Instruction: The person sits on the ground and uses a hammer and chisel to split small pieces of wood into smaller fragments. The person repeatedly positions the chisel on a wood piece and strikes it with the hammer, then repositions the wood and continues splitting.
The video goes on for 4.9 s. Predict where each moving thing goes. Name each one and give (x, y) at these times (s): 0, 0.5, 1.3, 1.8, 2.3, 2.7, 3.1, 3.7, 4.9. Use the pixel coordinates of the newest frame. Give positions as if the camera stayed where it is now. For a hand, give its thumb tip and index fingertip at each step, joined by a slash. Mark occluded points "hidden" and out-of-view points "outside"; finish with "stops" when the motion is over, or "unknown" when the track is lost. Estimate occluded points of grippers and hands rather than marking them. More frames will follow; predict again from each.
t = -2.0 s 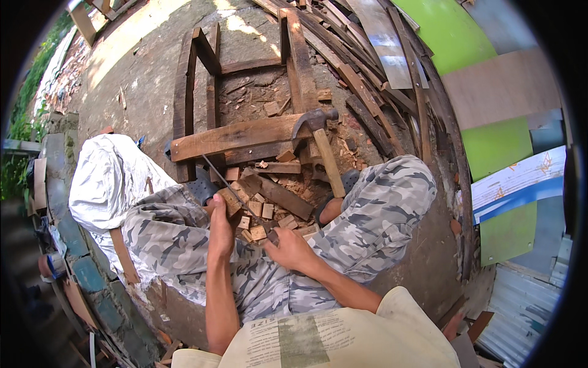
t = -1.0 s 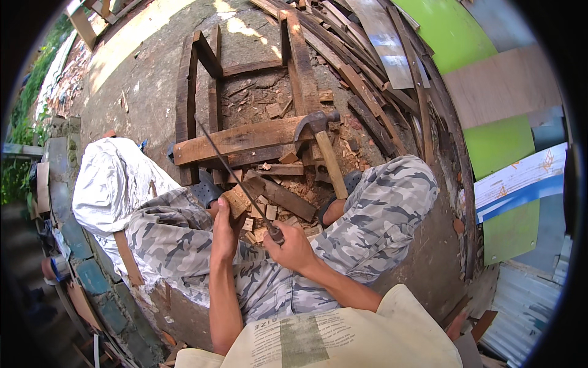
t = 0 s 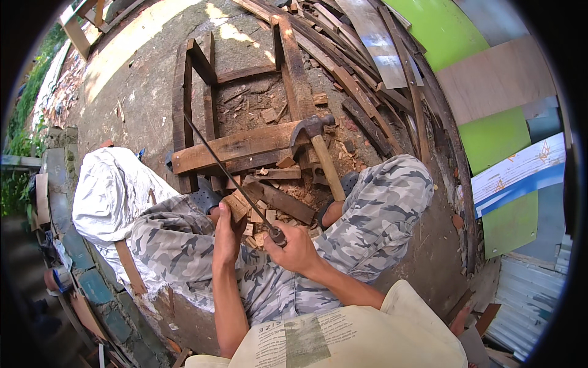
long machete with dark handle: (236, 186) (239, 203) (238, 208) (236, 197) (263, 184) (242, 206) (253, 206) (269, 188) (257, 201)
notched wooden bar: (240, 202) (240, 204) (238, 209) (241, 207) (237, 200) (238, 203) (243, 200) (230, 200) (229, 209)
left hand: (219, 204)/(238, 198) (221, 206)/(241, 200) (220, 209)/(239, 203) (219, 210)/(240, 204) (218, 200)/(237, 198) (217, 203)/(238, 199) (224, 197)/(235, 192) (213, 190)/(199, 190) (211, 199)/(214, 204)
right hand: (266, 240)/(270, 235) (265, 238)/(274, 240) (265, 243)/(272, 243) (263, 242)/(269, 242) (287, 225)/(298, 223) (269, 242)/(278, 240) (274, 241)/(287, 238) (282, 233)/(289, 234) (276, 243)/(283, 244)

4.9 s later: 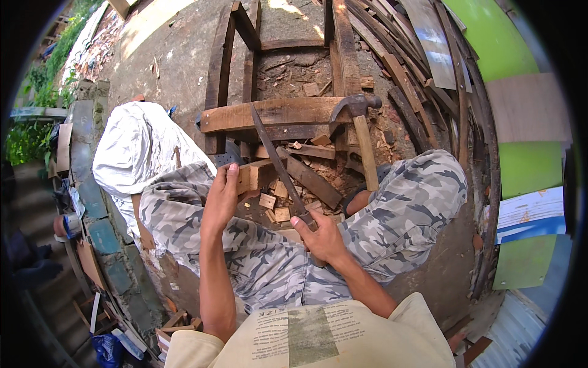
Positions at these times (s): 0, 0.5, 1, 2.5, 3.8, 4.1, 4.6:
long machete with dark handle: (283, 173) (266, 181) (271, 171) (261, 181) (315, 128) (310, 128) (323, 125)
notched wooden bar: (251, 177) (261, 167) (256, 163) (252, 162) (279, 175) (278, 169) (289, 165)
left hand: (233, 162)/(237, 169) (239, 153)/(255, 181) (230, 148)/(252, 172) (221, 149)/(240, 176) (218, 113)/(264, 121) (222, 96)/(268, 109) (276, 129)/(259, 115)
right hand: (294, 221)/(301, 224) (287, 228)/(305, 229) (286, 225)/(301, 228) (282, 228)/(299, 233) (308, 214)/(326, 189) (301, 219)/(315, 187) (301, 209)/(319, 183)

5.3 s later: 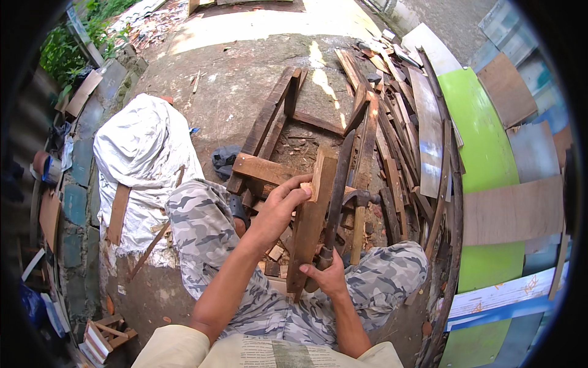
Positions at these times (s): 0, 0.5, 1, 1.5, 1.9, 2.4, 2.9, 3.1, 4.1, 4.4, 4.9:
long machete with dark handle: (335, 202) (332, 202) (336, 203) (342, 203) (336, 202) (330, 203) (304, 224) (309, 227) (299, 228) (310, 225) (299, 229)
notched wooden bar: (310, 224) (308, 224) (303, 223) (305, 237) (297, 244) (295, 242) (296, 237) stops
left hand: (308, 190)/(313, 179) (303, 163)/(320, 174) (298, 184)/(303, 189) (304, 242)/(296, 225) (297, 264)/(286, 251) (288, 249)/(286, 242) (291, 238)/(290, 227) (293, 238)/(291, 227) (292, 244)/(288, 238) stops
right hand: (301, 267)/(313, 248) (300, 270)/(313, 252) (301, 263)/(316, 254) (302, 257)/(318, 250) (302, 254)/(309, 244) (300, 250)/(305, 244) (293, 272)/(301, 275) (296, 277)/(303, 280) stops

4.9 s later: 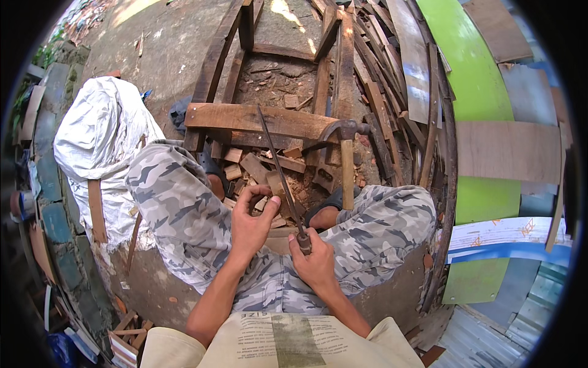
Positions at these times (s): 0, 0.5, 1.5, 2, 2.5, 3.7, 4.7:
long machete with dark handle: (282, 180) (298, 171) (283, 175) (290, 169) (276, 174) (291, 174) (291, 173)
left hand: (275, 199)/(269, 192) (261, 184)/(258, 172) (270, 189)/(268, 177) unknown

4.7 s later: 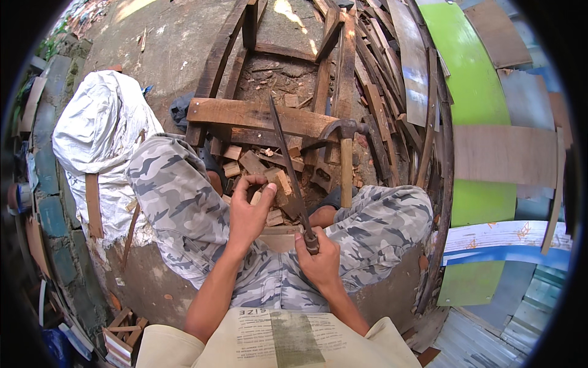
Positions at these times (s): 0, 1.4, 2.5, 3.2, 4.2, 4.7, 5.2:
long machete with dark handle: (291, 173) (293, 165) (284, 180) (293, 206) (268, 181) (298, 161) (285, 167)
left hand: (271, 186)/(264, 184) (271, 188)/(265, 186) (276, 194)/(268, 192) (359, 159)/(391, 125) (264, 183)/(257, 183) (258, 182)/(255, 187) (255, 183)/(253, 188)
right hand: (297, 236)/(305, 239) (294, 231)/(301, 234) (293, 239)/(300, 240) (292, 235)/(299, 236) (276, 238)/(283, 240) (291, 236)/(297, 235) (288, 239)/(294, 236)

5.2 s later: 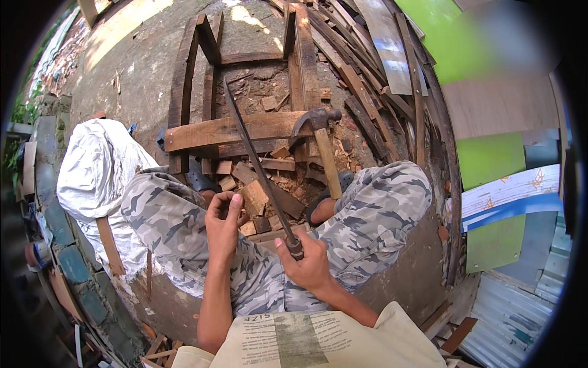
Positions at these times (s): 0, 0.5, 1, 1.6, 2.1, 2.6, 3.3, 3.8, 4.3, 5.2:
long machete with dark handle: (260, 172) (254, 179) (257, 178) (247, 192) (261, 170) (249, 192) (246, 188) (244, 179) (254, 183) (245, 181)
left hand: (237, 194)/(238, 199) (243, 194)/(244, 198) (237, 195)/(238, 198) (235, 198)/(236, 200) (238, 199)/(238, 201) (238, 197)/(238, 199) (235, 200)/(235, 200) (237, 202)/(235, 202) (235, 202)/(235, 201) (232, 205)/(232, 204)

